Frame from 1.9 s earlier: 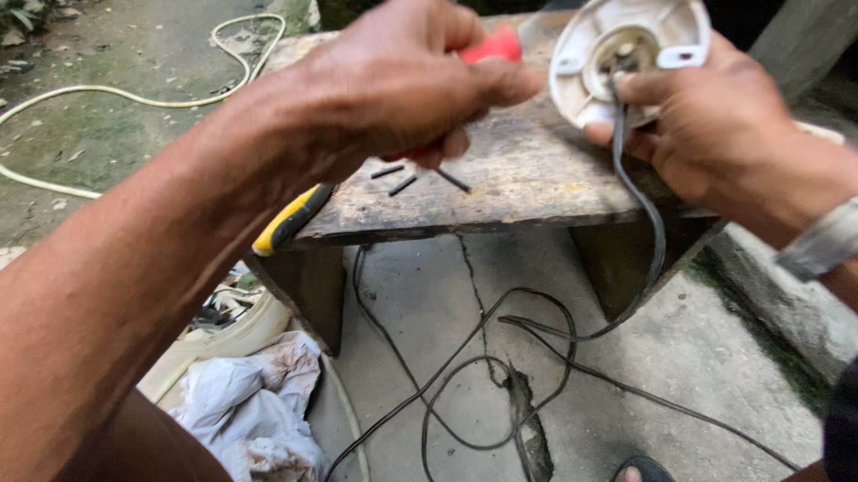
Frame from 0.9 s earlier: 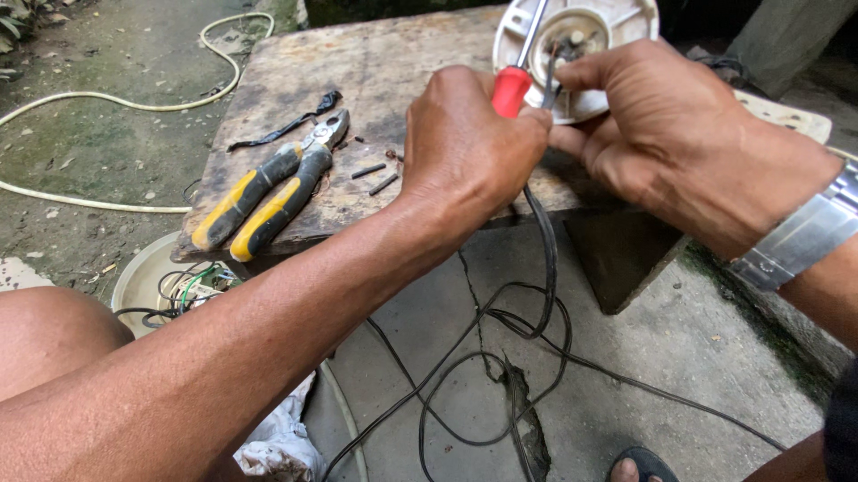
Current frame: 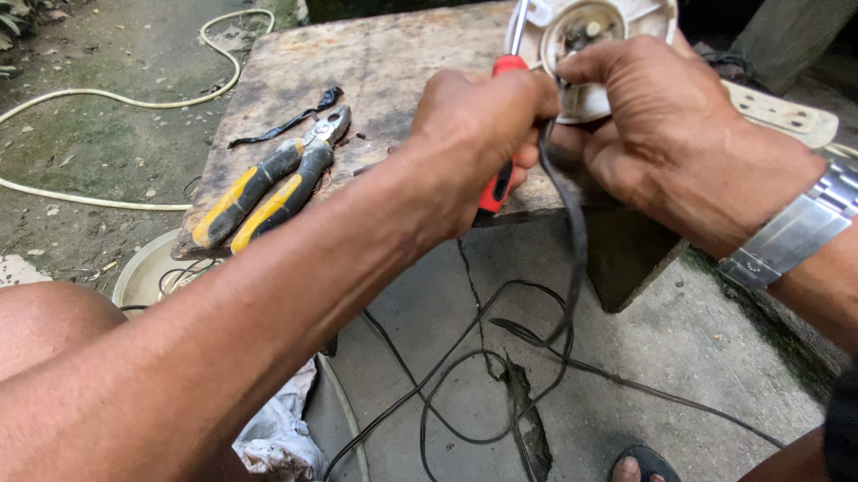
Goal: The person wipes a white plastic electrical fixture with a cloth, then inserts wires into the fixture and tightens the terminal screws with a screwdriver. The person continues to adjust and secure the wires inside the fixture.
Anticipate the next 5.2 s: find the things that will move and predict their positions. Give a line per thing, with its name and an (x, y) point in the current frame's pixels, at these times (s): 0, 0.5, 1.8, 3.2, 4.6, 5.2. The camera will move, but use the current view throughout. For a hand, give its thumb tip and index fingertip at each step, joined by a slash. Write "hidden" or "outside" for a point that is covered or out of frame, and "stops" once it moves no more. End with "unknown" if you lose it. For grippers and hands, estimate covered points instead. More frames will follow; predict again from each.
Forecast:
round white plastic electrical fixture: (590, 40) (585, 38) (579, 56) (558, 70) stops
red-handled screwdriver: (509, 68) (521, 55) (511, 43) (481, 64) (492, 56) (497, 38)
black electrical cable: (579, 241) (565, 242) (546, 244) (513, 248) (530, 252) (525, 246)
left hand: (549, 101)/(537, 127) (547, 102)/(537, 116) (537, 94)/(520, 106) (512, 108)/(499, 120) (518, 102)/(491, 106) (516, 91)/(490, 83)
right hand: (562, 62)/(562, 41) (565, 73)/(602, 12) (561, 75)/(559, 70) (548, 84)/(545, 82) (545, 91)/(528, 106) (541, 89)/(529, 86)

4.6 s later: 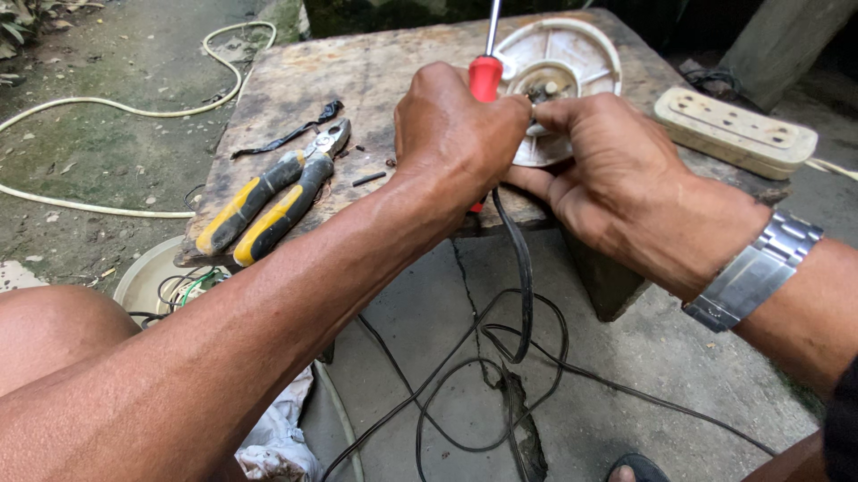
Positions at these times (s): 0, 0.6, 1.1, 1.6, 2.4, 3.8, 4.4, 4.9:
round white plastic electrical fixture: (550, 90) (544, 90) (545, 87) (550, 73) (552, 75) (554, 69) (560, 66) (563, 63)
red-handled screwdriver: (485, 71) (491, 55) (493, 52) (480, 60) (493, 70) (499, 44) (502, 42) (498, 36)
black electrical cable: (523, 261) (518, 255) (512, 255) (501, 257) (474, 263) (477, 264) (482, 263) (501, 257)
left hand: (511, 116)/(485, 119) (509, 105)/(484, 97) (507, 102)/(491, 95) (493, 105)/(476, 105) (493, 107)/(497, 104) (496, 89)/(492, 79) (507, 82)/(492, 57) (530, 79)/(489, 21)
right hand: (536, 106)/(520, 120) (532, 105)/(522, 100) (531, 106)/(519, 100) (542, 100)/(564, 34) (539, 103)/(555, 31) (531, 91)/(535, 75) (538, 79)/(544, 68) (540, 84)/(546, 77)

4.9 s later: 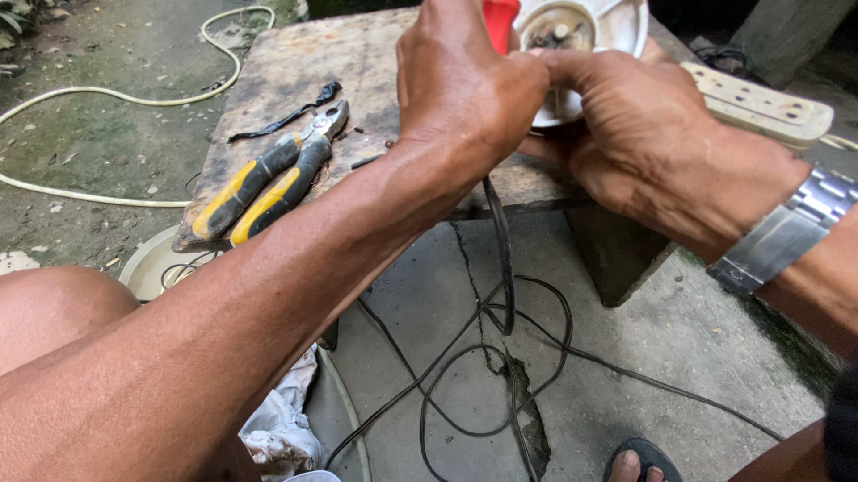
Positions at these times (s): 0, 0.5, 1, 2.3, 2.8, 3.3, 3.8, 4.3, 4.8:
round white plastic electrical fixture: (568, 40) (564, 44) (564, 64) (543, 88) (555, 78) (567, 73) (563, 74) (586, 66) (567, 67)
red-handled screwdriver: (500, 13) (502, 29) (483, 35) (491, 87) (483, 124) (501, 67) (499, 70) (458, 37) (414, 53)
black electrical cable: (504, 244) (495, 245) (491, 244) (522, 262) (514, 265) (514, 251) (514, 253) (535, 243) (526, 245)
left hand: (533, 59)/outside (524, 73)/(505, 40) (510, 64)/(493, 39) (493, 95)/(491, 101) (530, 100)/(531, 101) (513, 104)/(514, 80) (530, 100)/(528, 112) (500, 64)/(493, 80) (401, 91)/(407, 87)
right hand: (544, 62)/(550, 56) (538, 68)/(544, 45) (547, 93)/(568, 55) (523, 112)/(530, 106) (545, 93)/(558, 73) (543, 96)/(551, 87) (547, 97)/(555, 80) (569, 85)/(592, 63) (554, 85)/(565, 85)

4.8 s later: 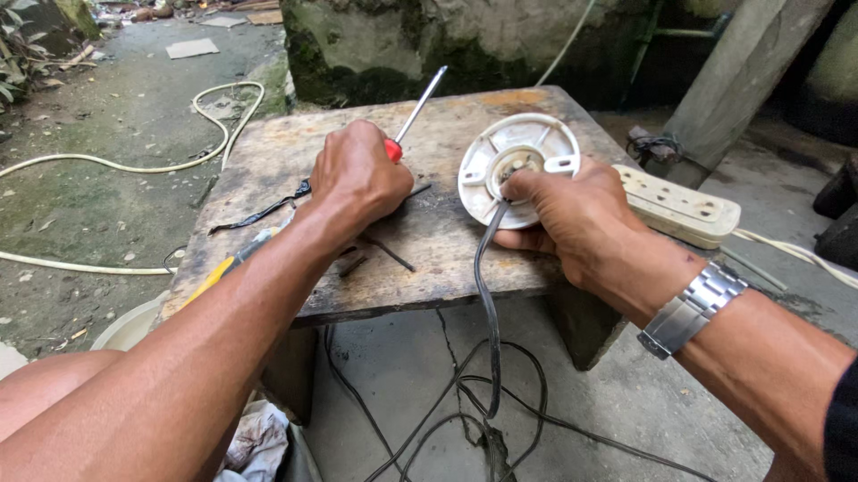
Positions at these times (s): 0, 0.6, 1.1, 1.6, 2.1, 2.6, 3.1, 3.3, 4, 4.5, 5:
round white plastic electrical fixture: (519, 170) (510, 174) (511, 172) (508, 167) (501, 170) (500, 177) stops
red-handled screwdriver: (391, 149) (404, 144) (402, 130) (445, 154) (452, 162) (459, 169) (460, 177) (459, 179) (463, 180) (464, 175) (462, 172)
black electrical cable: (492, 321) (494, 323) (499, 320) (492, 320) (484, 329) (476, 330) (477, 327) (477, 327) (478, 326) stops
left hand: (379, 180)/(385, 175) (398, 170)/(400, 162) (411, 151)/(409, 156) (469, 169)/(468, 171) (470, 175)/(465, 174) (456, 183)/(460, 174) (468, 182)/(460, 173) (471, 181)/(460, 173) (463, 185)/(461, 175) (470, 180)/(464, 171) (462, 180)/(467, 175)
right hand: (508, 186)/(519, 182) (501, 187)/(517, 185) (504, 186)/(514, 180) (494, 184)/(505, 170) (486, 191)/(499, 175) (486, 188)/(493, 179) (487, 185)/(489, 196) stops

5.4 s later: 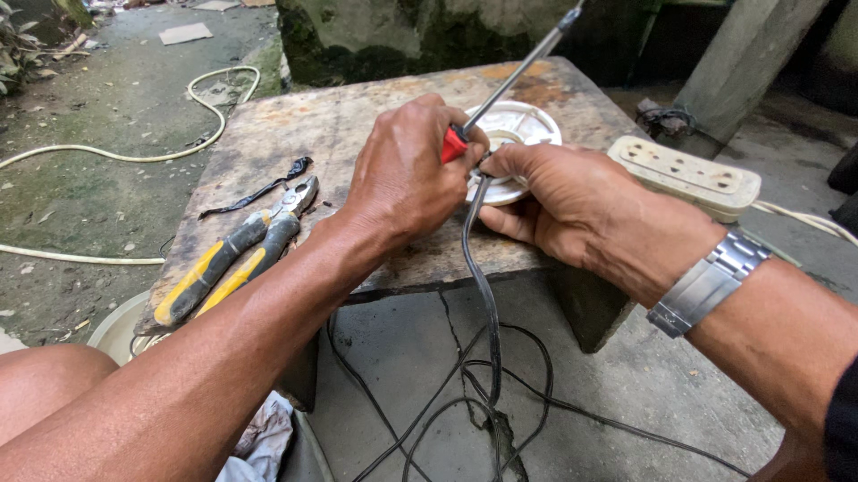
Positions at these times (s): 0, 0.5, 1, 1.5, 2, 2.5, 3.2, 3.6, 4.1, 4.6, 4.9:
left hand: (471, 150)/(470, 151) (474, 138)/(461, 141) (470, 147)/(467, 146) (474, 147)/(457, 142) (473, 144)/(455, 138) (470, 143)/(454, 137) (469, 144)/(460, 144) (465, 146)/(456, 141) (461, 152)/(454, 146) (471, 151)/(461, 141) (461, 154)/(459, 139)

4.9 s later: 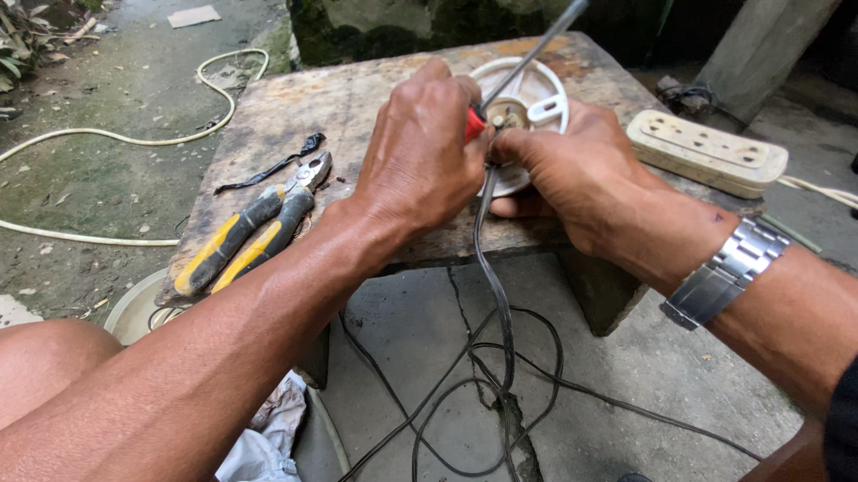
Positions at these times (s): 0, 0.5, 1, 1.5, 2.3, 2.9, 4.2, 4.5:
round white plastic electrical fixture: (512, 123) (517, 113) (515, 111) (539, 102) (542, 97) (539, 101) (536, 102) (535, 108)
red-handled screwdriver: (475, 122) (437, 94) (471, 112) (420, 100) (419, 151) (432, 155) (418, 143) (434, 160)
black electrical cable: (501, 297) (506, 286) (505, 289) (525, 276) (548, 261) (549, 266) (556, 269) (561, 273)
left hand: (470, 133)/(468, 118) (465, 112)/(464, 111) (479, 118)/(471, 112) (468, 97)/(437, 148) (416, 173)/(417, 159) (421, 173)/(429, 168) (393, 110)/(415, 147) (419, 155)/(426, 167)
right hand: (499, 137)/(504, 134) (507, 132)/(518, 114) (502, 130)/(507, 115) (533, 125)/(546, 87) (534, 120)/(543, 96) (532, 126)/(543, 96) (537, 125)/(529, 79) (539, 132)/(529, 91)

